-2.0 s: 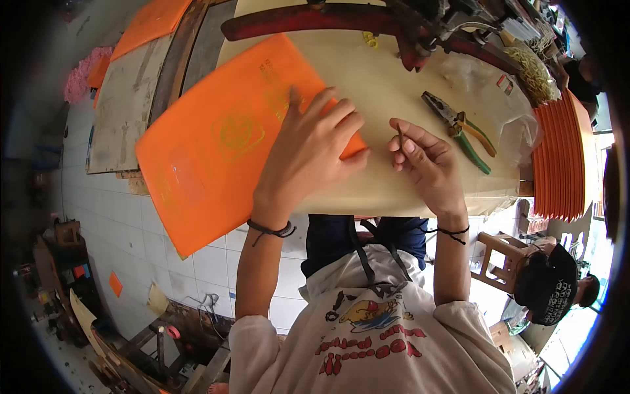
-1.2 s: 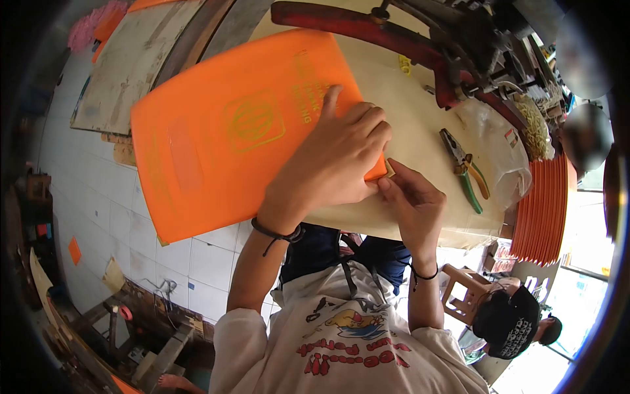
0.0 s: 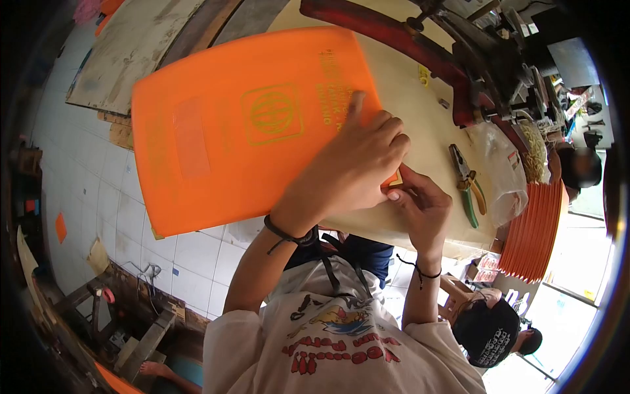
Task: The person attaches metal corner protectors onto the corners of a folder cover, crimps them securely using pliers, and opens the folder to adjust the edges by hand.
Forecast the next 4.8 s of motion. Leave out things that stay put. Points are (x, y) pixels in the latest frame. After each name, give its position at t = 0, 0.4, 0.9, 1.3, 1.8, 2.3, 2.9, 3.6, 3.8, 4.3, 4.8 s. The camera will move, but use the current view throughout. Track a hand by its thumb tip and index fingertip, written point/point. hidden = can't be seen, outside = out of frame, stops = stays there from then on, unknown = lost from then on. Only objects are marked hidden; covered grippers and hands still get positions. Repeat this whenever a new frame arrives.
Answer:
orange folder with gold lettering: (255, 126) (253, 128) (240, 123) (245, 127) (254, 136) (254, 138) (246, 138) (249, 142) (254, 138) (262, 130) (280, 137)
gold metal corner protector: (398, 180) (396, 181) (394, 181) (393, 181) (392, 180) (389, 178) (366, 210) (376, 200) (378, 204) (370, 214) (341, 251)
pliers with green and yellow handles: (466, 180) (466, 180) (466, 180) (466, 180) (466, 180) (466, 180) (466, 180) (466, 180) (466, 180) (466, 180) (466, 196)
left hand: (386, 181)/(393, 155) (386, 176)/(403, 148) (383, 176)/(394, 154) (141, 231)/(116, 223) (161, 225)/(148, 209) (193, 226)/(150, 200) (227, 221)/(184, 196) (298, 249)/(276, 195) (340, 200)/(346, 176) (333, 198)/(340, 180) (319, 223)/(320, 207)
right hand: (391, 187)/(395, 168) (393, 185)/(396, 171) (391, 177)/(394, 160) (386, 186)/(399, 163) (393, 189)/(399, 171) (386, 184)/(399, 162) (368, 219)/(381, 199) (368, 217)/(382, 190) (371, 217)/(380, 191) (429, 212)/(444, 195) (469, 222)/(472, 219)

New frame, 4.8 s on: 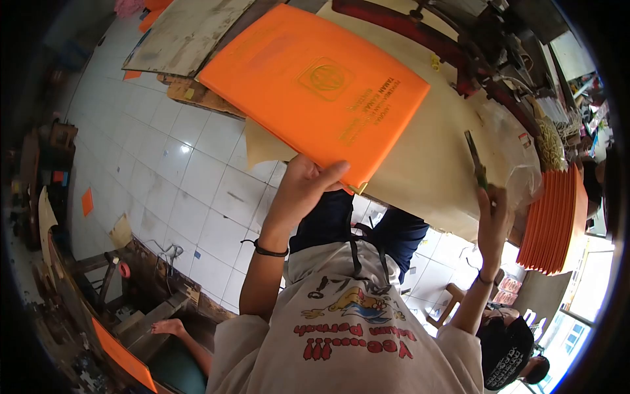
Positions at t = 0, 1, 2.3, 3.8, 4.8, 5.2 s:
orange folder with gold lettering: (313, 87) (324, 82) (328, 83) (323, 87) (317, 88) (315, 90)
gold metal corner protector: (358, 189) (329, 191) stops
pliers with green and yellow handles: (479, 169) (378, 252) (421, 225) (364, 247) (366, 235) (367, 236)
left hand: (340, 156)/(343, 150) (334, 198)/(319, 157) (333, 195)/(330, 173) (319, 187)/(298, 152) (320, 179)/(323, 166) (320, 179)/(323, 167)
right hand: (482, 191)/(486, 192) (375, 294)/(366, 283) (419, 262)/(404, 237) (364, 295)/(346, 259) (372, 279)/(350, 240) (372, 276)/(346, 250)

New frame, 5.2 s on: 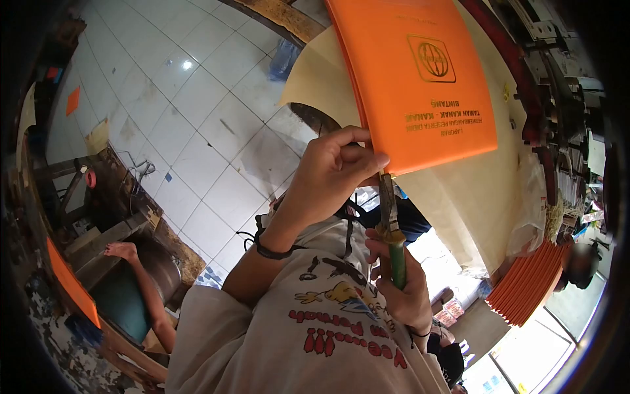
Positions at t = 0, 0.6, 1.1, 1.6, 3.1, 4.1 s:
pliers with green and yellow handles: (393, 233) (390, 234) (392, 233) (390, 235) (402, 249) (394, 243)
left hand: (383, 156)/(384, 142) (385, 158)/(385, 144) (383, 157)/(383, 144) (383, 156)/(383, 146) (384, 182)/(388, 145) (376, 184)/(391, 147)
right hand: (385, 278)/(368, 241) (381, 274)/(373, 250) (382, 273)/(376, 251) (376, 282)/(374, 238) (391, 289)/(382, 252) (383, 289)/(374, 248)

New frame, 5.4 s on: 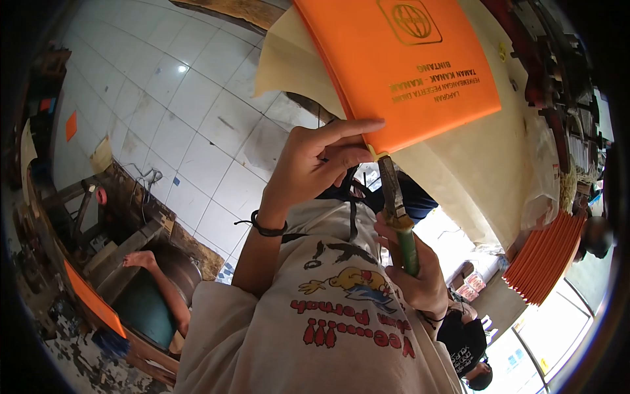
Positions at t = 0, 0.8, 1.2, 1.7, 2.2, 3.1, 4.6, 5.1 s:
pliers with green and yellow handles: (400, 221) (396, 221) (396, 219) (397, 216) (398, 217) (398, 218) (388, 211) (385, 210)
left hand: (364, 157)/(378, 124) (366, 155)/(378, 125) (365, 154)/(377, 127) (367, 155)/(377, 126) (367, 156)/(377, 127) (365, 155)/(377, 126) (408, 214)/(416, 199) (406, 200)/(408, 207)
right hand: (396, 271)/(386, 213) (400, 269)/(378, 230) (395, 262)/(379, 231) (397, 253)/(379, 238) (393, 260)/(377, 221) (394, 266)/(384, 211) (385, 249)/(384, 229) (372, 250)/(374, 228)

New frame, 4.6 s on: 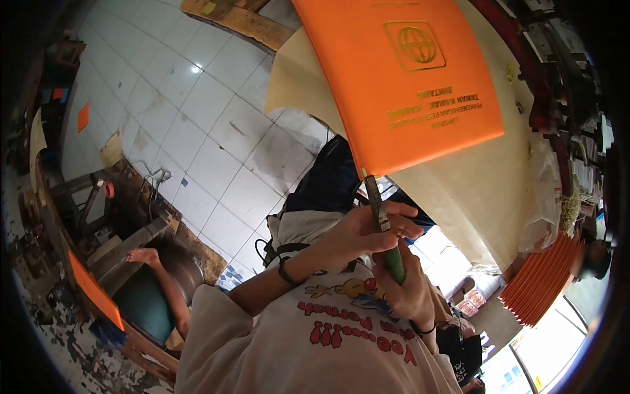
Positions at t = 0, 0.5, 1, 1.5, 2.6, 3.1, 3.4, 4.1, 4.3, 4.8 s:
pliers with green and yellow handles: (384, 231) (381, 230) (386, 239) (385, 238) (392, 238) stops
left hand: (401, 237)/(412, 221) (402, 222)/(404, 228) (393, 284)/(400, 269) (397, 271)/(389, 265) (359, 191)/(374, 150) stops
right hand: (379, 267)/(380, 247) (367, 266)/(371, 245) (375, 277)/(379, 243) (375, 271)/(378, 236) (385, 274)/(373, 243) (385, 277)/(365, 250) (387, 275)/(366, 254) (384, 277)/(366, 251) (384, 277)/(369, 251) (386, 279)/(368, 244)

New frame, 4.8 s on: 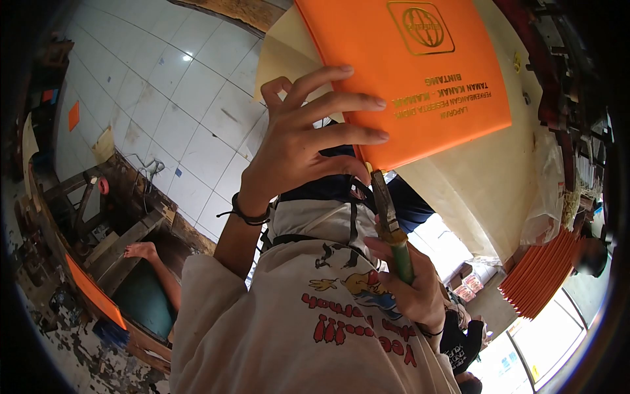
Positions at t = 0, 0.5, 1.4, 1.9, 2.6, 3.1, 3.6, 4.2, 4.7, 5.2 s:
left hand: (363, 187)/(374, 137) (363, 186)/(374, 139) (361, 181)/(378, 140) (360, 182)/(376, 140) (359, 185)/(374, 139) (360, 184)/(374, 140) (360, 182)/(371, 140) (358, 177)/(369, 131) (411, 260)/(417, 246) (405, 259)/(400, 257)
right hand: (388, 277)/(369, 240) (390, 274)/(366, 248) (389, 272)/(376, 241) (389, 274)/(375, 241) (389, 272)/(375, 240) (389, 270)/(384, 227) (389, 260)/(389, 226) (385, 256)/(382, 228) (385, 264)/(382, 230) (377, 266)/(382, 222)

